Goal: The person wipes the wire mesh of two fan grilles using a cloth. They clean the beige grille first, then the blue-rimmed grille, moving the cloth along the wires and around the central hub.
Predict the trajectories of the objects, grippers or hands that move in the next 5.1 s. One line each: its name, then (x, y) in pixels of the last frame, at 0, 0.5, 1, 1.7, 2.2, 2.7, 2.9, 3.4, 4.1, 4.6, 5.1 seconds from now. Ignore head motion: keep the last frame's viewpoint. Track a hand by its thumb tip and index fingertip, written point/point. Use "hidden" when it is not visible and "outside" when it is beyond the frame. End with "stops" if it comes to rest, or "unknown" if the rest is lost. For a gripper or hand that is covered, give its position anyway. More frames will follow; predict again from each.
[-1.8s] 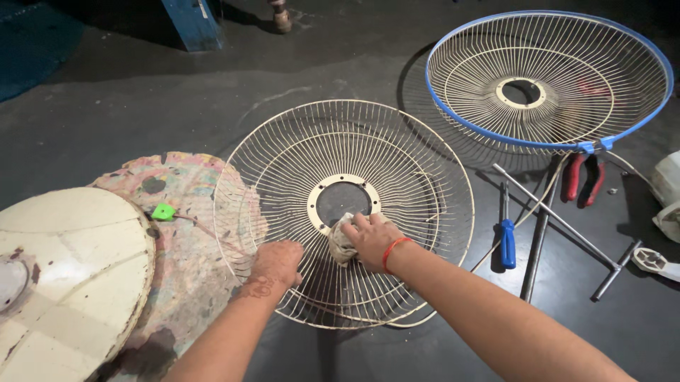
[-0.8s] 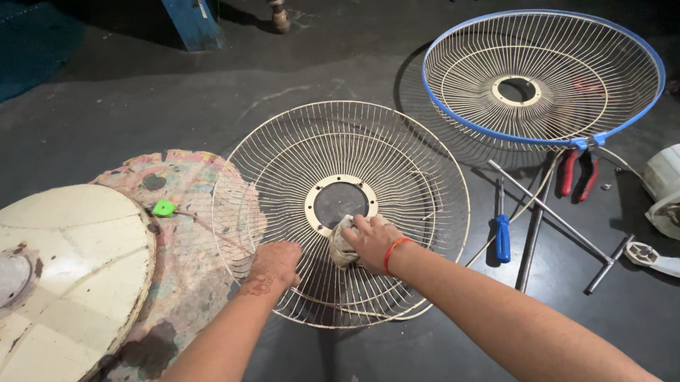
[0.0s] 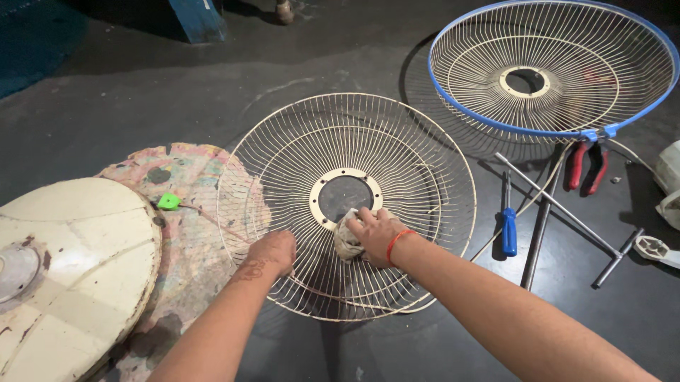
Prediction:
left hand: (289, 270)/(291, 259) (286, 263)/(286, 249) (285, 275)/(285, 256) (287, 282)/(286, 264) (287, 277)/(284, 262) (289, 276)/(282, 261) (285, 274)/(282, 260) (283, 272)/(273, 258) (281, 268)/(274, 256) (276, 263)/(272, 253) (280, 270)/(272, 254)

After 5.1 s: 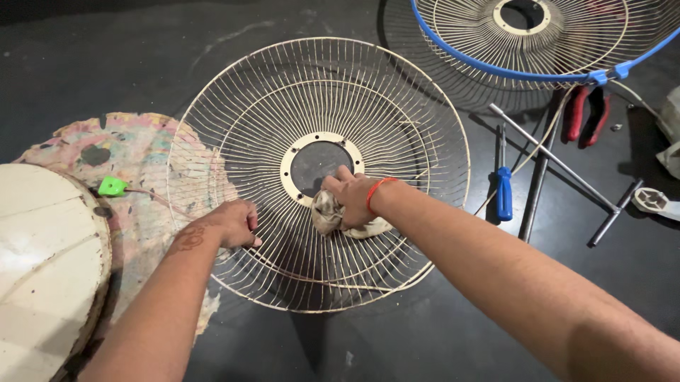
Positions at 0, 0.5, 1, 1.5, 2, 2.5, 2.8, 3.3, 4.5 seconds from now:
left hand: (259, 245)/(250, 230) (259, 252)/(248, 230) (264, 257)/(251, 230) (270, 261)/(256, 227) (276, 262)/(258, 221) (279, 265)/(261, 213) (279, 265)/(258, 211) (280, 265)/(260, 212) (291, 258)/(258, 215)

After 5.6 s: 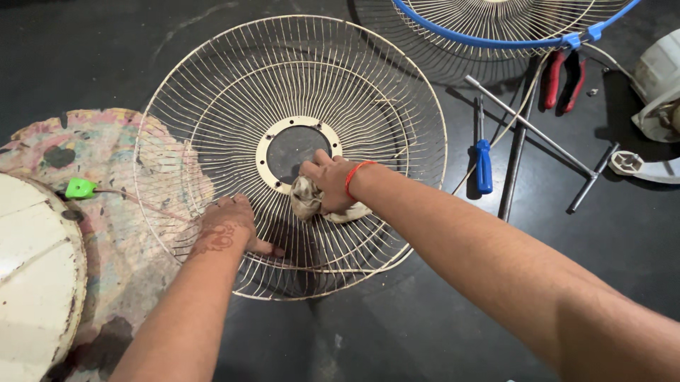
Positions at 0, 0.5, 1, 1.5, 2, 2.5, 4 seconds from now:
beige wire fan grille: (295, 156) (296, 153) (298, 153) (303, 158) (297, 154) (298, 150) (291, 67)
crumpled off-white cloth: (308, 198) (307, 194) (336, 223) (342, 163) (348, 173) (401, 190) outside
left hand: (281, 255)/(237, 197) (278, 252)/(238, 197) (265, 239)/(255, 204) (269, 214)/(274, 197) (292, 218)/(305, 178) (296, 217)/(305, 173) outside
right hand: (327, 216)/(301, 173) (325, 207)/(306, 171) (349, 234)/(328, 213) (353, 176)/(336, 154) (375, 184)/(342, 181) (405, 190)/(405, 187) outside

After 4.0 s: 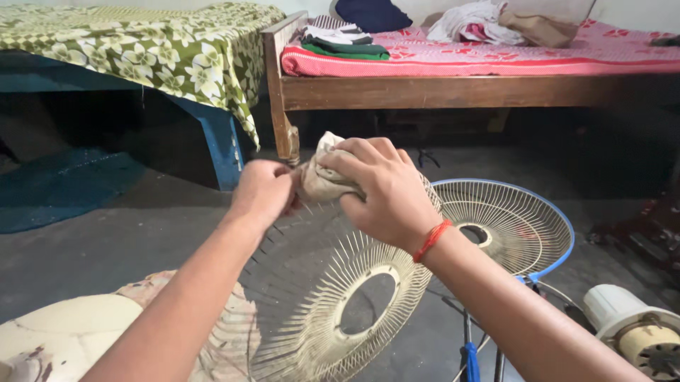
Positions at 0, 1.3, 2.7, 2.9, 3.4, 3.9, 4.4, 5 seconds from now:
beige wire fan grille: (345, 281) (282, 275) (291, 206) (241, 237) (226, 246) (190, 232) stops
blue-rimmed wire fan grille: (489, 231) (489, 231) (489, 231) (489, 231) (489, 231) (519, 245) (474, 218) (367, 240)
crumpled off-white cloth: (327, 173) (369, 310) (369, 318) (347, 292) (402, 283) (471, 320) (449, 264) (371, 291)
left hand: (306, 168)/(302, 188) (238, 194)/(201, 193) (298, 224)/(271, 198) (284, 256)/(266, 232) (239, 280)/(235, 261) (248, 293)/(244, 267) (268, 293)/(269, 262) (320, 282)/(324, 219)
right hand: (351, 198)/(324, 162) (368, 332)/(371, 303) (390, 326)/(368, 316) (371, 303)/(351, 291) (420, 298)/(407, 276) (460, 301)/(480, 282) (439, 251)/(455, 238) (380, 280)/(369, 263)

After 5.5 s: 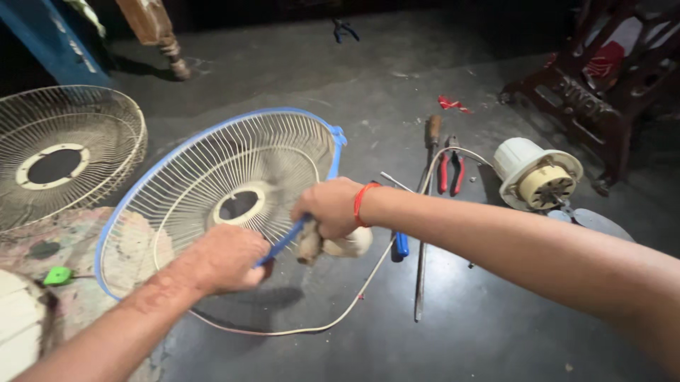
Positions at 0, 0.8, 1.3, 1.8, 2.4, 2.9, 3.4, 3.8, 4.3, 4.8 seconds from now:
blue-rimmed wire fan grille: (234, 204) (232, 253) (227, 253) (234, 252) (227, 227) (235, 223) stops
crumpled off-white cloth: (331, 242) (305, 224) (312, 224) (312, 211) (361, 195) (378, 222) (370, 221) stops
left hand: (260, 270)/(254, 263) (292, 331)/(262, 326) (249, 309)/(227, 306) (330, 338)/(341, 306) (251, 346)/(259, 324) (320, 295)/(328, 272) (315, 293)/(322, 281) stops
right hand: (331, 230)/(301, 225) (313, 216)/(288, 212) (317, 221)/(295, 215) (311, 209)/(293, 197) (353, 192)/(364, 188) (353, 273)/(350, 260) (343, 265)/(348, 259) (350, 266)/(349, 259) (350, 271)/(342, 259) (347, 269)/(346, 262)

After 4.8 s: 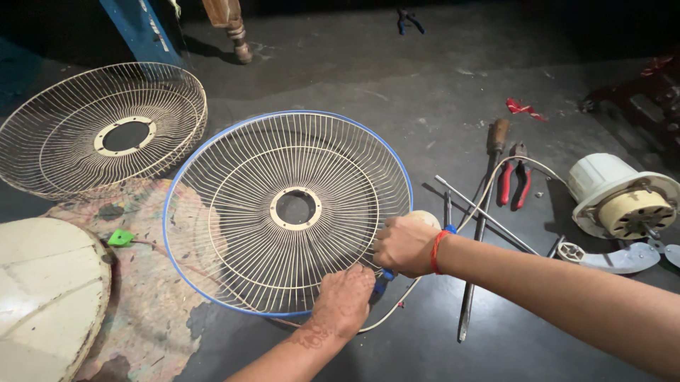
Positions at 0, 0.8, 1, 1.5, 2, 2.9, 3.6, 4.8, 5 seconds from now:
crumpled off-white cloth: (423, 221) (422, 221) (418, 225) (415, 242) (419, 238) (419, 233) (416, 228) (422, 218) (424, 218)
left hand: (361, 292)/(367, 282) (359, 291)/(365, 286) (365, 292)/(366, 294) (341, 316)/(350, 312) (349, 311)/(355, 310) (353, 303)/(361, 296) (363, 305)/(351, 297) (353, 302)/(359, 295) (353, 301)/(362, 295)
right hand: (396, 268)/(396, 261) (399, 276)/(393, 264) (400, 274)/(395, 268) (401, 291)/(395, 281) (393, 286)/(391, 280) (400, 281)/(394, 275) (399, 279)/(391, 266) (403, 276)/(400, 267) (401, 279)/(398, 268)

